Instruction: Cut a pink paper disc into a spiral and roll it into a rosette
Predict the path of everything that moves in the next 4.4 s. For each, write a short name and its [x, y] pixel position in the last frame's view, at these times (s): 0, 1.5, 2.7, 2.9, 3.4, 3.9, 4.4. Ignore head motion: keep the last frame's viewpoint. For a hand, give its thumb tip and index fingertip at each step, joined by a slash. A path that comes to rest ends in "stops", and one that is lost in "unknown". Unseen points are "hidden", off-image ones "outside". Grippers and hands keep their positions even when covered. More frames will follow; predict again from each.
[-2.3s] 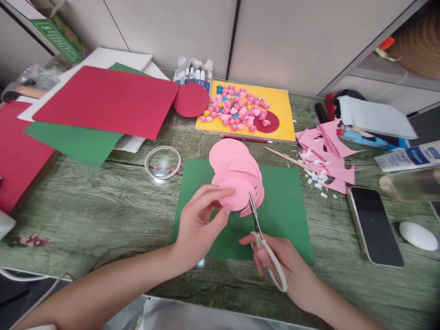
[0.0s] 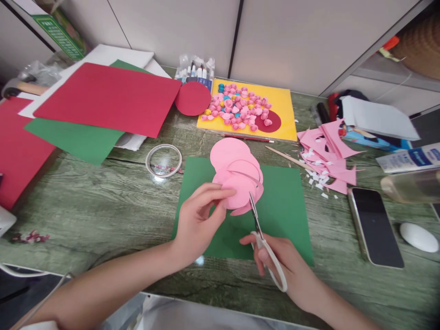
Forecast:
left hand: [227, 202]/[239, 196] [233, 207]/[240, 195] [231, 211]/[243, 202] [229, 208]/[243, 205] [232, 209]/[240, 196] [233, 212]/[243, 201] [229, 206]/[241, 200]

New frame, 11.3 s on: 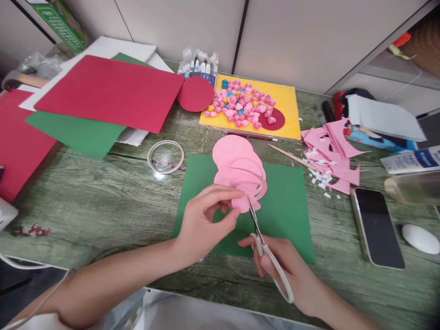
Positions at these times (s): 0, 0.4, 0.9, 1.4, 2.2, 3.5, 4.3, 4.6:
left hand: [236, 210]/[247, 198] [234, 206]/[243, 201] [235, 205]/[243, 193] [236, 209]/[244, 200] [232, 198]/[235, 193] [234, 199]/[237, 195] [238, 206]/[244, 194] [234, 202]/[242, 193]
right hand: [258, 252]/[243, 255] [261, 252]/[242, 254] [258, 251]/[241, 254] [258, 255]/[243, 256] [254, 252]/[240, 255] [249, 254]/[242, 258] [257, 254]/[247, 260] [253, 252]/[244, 259]

